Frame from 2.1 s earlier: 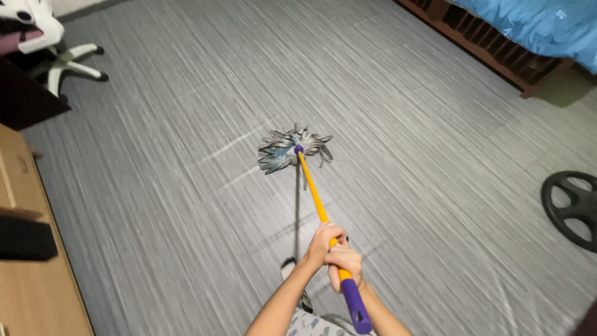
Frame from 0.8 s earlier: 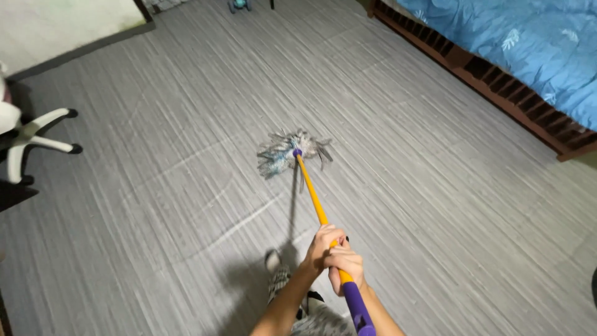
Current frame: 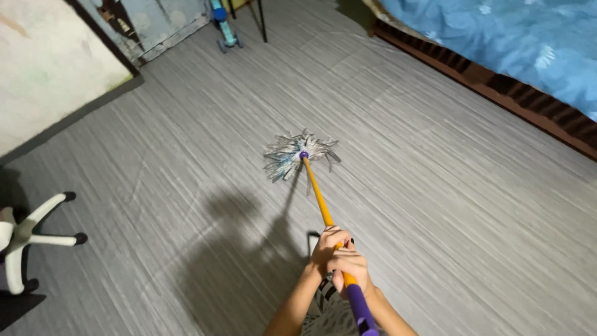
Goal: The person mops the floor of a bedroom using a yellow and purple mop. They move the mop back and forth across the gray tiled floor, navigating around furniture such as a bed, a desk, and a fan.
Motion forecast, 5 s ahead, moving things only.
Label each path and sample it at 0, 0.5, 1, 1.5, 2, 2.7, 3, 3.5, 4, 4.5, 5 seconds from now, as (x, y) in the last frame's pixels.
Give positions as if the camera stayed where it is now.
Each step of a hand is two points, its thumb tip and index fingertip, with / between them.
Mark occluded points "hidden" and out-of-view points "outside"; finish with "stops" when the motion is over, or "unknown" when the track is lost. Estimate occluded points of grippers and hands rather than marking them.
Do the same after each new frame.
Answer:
yellow and purple mop: (321, 202) (279, 106) (268, 50) outside outside outside outside outside outside outside outside
left hand: (350, 245)/(341, 250) (304, 146)/(300, 152) (293, 95)/(287, 98) (271, 41)/(262, 42) (271, 3)/(267, 4) outside outside outside outside outside/(221, 0) outside
right hand: (332, 274)/(329, 273) (271, 133)/(271, 144) (259, 64)/(263, 80) outside/(236, 13) outside outside outside outside outside outside outside

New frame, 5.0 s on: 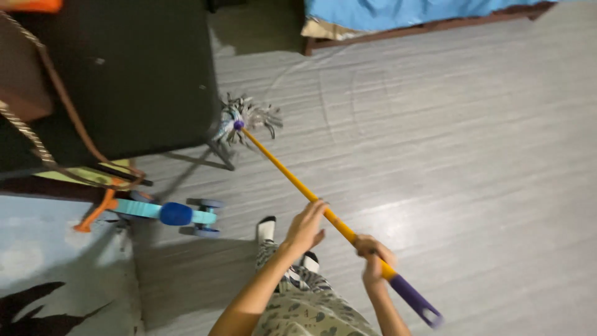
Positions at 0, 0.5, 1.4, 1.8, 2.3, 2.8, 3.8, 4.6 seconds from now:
yellow and purple mop: (294, 180) (250, 125) (416, 277) (392, 224) (340, 126) (369, 174) (411, 192) (338, 94)
left hand: (322, 230)/(328, 206) (266, 219)/(270, 209) (433, 317)/(432, 322) (399, 260)/(401, 266) (318, 196)/(319, 178) (364, 225)/(390, 199) (426, 237)/(423, 235) (318, 187)/(316, 168)
right hand: (371, 249)/(361, 257) (268, 156)/(265, 154) outside outside (344, 165)/(344, 168) (380, 236)/(379, 230) (499, 273)/(492, 287) (338, 121)/(339, 135)

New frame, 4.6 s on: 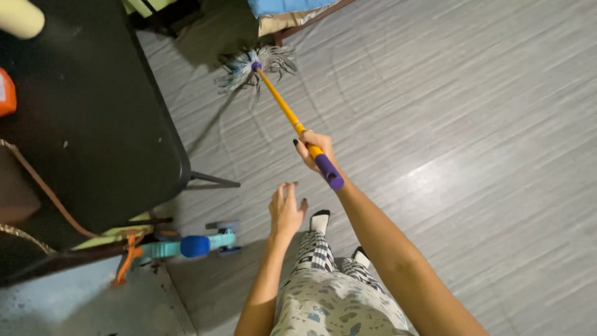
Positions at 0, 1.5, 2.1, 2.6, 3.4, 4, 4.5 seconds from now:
yellow and purple mop: (288, 111) (452, 251) (391, 110) (432, 174) (450, 215) (414, 68) (449, 81)
left hand: (304, 202)/(297, 183) (482, 307)/(446, 293) (331, 208)/(332, 185) (384, 241)/(392, 221) (452, 259)/(458, 253) (420, 150)/(420, 129) (454, 153)/(457, 133)
right hand: (296, 139)/(303, 151) outside (384, 156)/(385, 160) (440, 227)/(444, 238) outside (430, 104)/(430, 112) (473, 131)/(477, 135)

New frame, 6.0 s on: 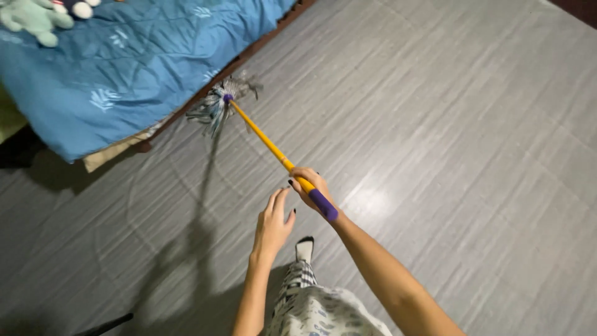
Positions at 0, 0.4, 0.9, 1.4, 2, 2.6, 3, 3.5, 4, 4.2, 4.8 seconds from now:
yellow and purple mop: (271, 146) (288, 144) (411, 196) (452, 211) (352, 111) (390, 118) (491, 164) (424, 119) (349, 58) (347, 61) (462, 122)
left hand: (292, 212)/(289, 189) (302, 208)/(301, 190) (437, 234)/(443, 199) (465, 229)/(465, 231) (348, 173)/(339, 156) (396, 161)/(383, 137) (512, 192)/(523, 183) (434, 147)/(446, 118) (377, 144)/(367, 121) (372, 146)/(360, 123) (481, 149)/(492, 121)
right hand: (291, 178)/(290, 172) (316, 180)/(315, 173) (530, 225)/(525, 232) outside (380, 142)/(380, 151) (427, 154)/(431, 158) outside (530, 143)/(516, 153) (369, 80)/(370, 83) (363, 89)/(365, 92) (568, 152)/(566, 159)

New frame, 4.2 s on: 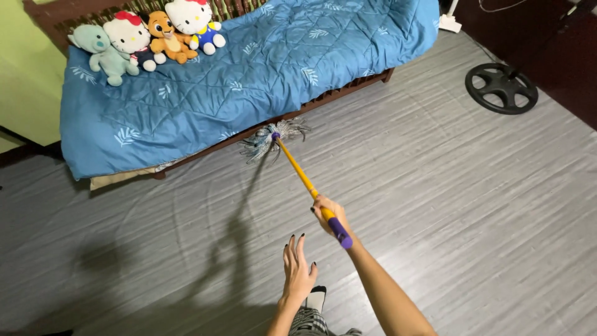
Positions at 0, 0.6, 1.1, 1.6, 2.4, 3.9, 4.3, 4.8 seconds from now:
yellow and purple mop: (302, 175) (388, 283) (433, 327) (356, 229) (408, 219) (503, 135) outside outside
left hand: (313, 263)/(303, 237) (419, 317)/(431, 292) outside (377, 287)/(366, 256) (431, 282)/(436, 248) (503, 170)/(505, 167) outside outside
right hand: (312, 206)/(314, 209) outside outside (384, 285)/(378, 280) (479, 289)/(469, 288) (596, 167)/(590, 172) outside outside

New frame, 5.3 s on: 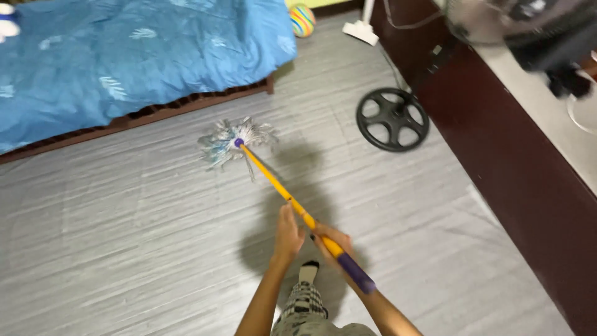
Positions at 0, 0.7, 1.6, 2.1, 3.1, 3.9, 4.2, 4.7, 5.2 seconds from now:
yellow and purple mop: (281, 189) (300, 155) (389, 204) (304, 141) (485, 224) (413, 114) (397, 98) (489, 160) (513, 182)
left hand: (303, 227)/(290, 202) (313, 231)/(297, 219) (433, 226)/(428, 219) (346, 240)/(326, 224) (534, 250)/(531, 248) (421, 167)/(407, 144) (422, 183)/(408, 161) (522, 208)/(530, 182) (559, 220)/(548, 221)
right hand: (315, 236)/(313, 229) (328, 179)/(327, 176) (481, 248)/(482, 252) (333, 166)/(330, 164) outside (424, 150)/(422, 148) (407, 133)/(410, 130) (565, 224)/(566, 219) outside

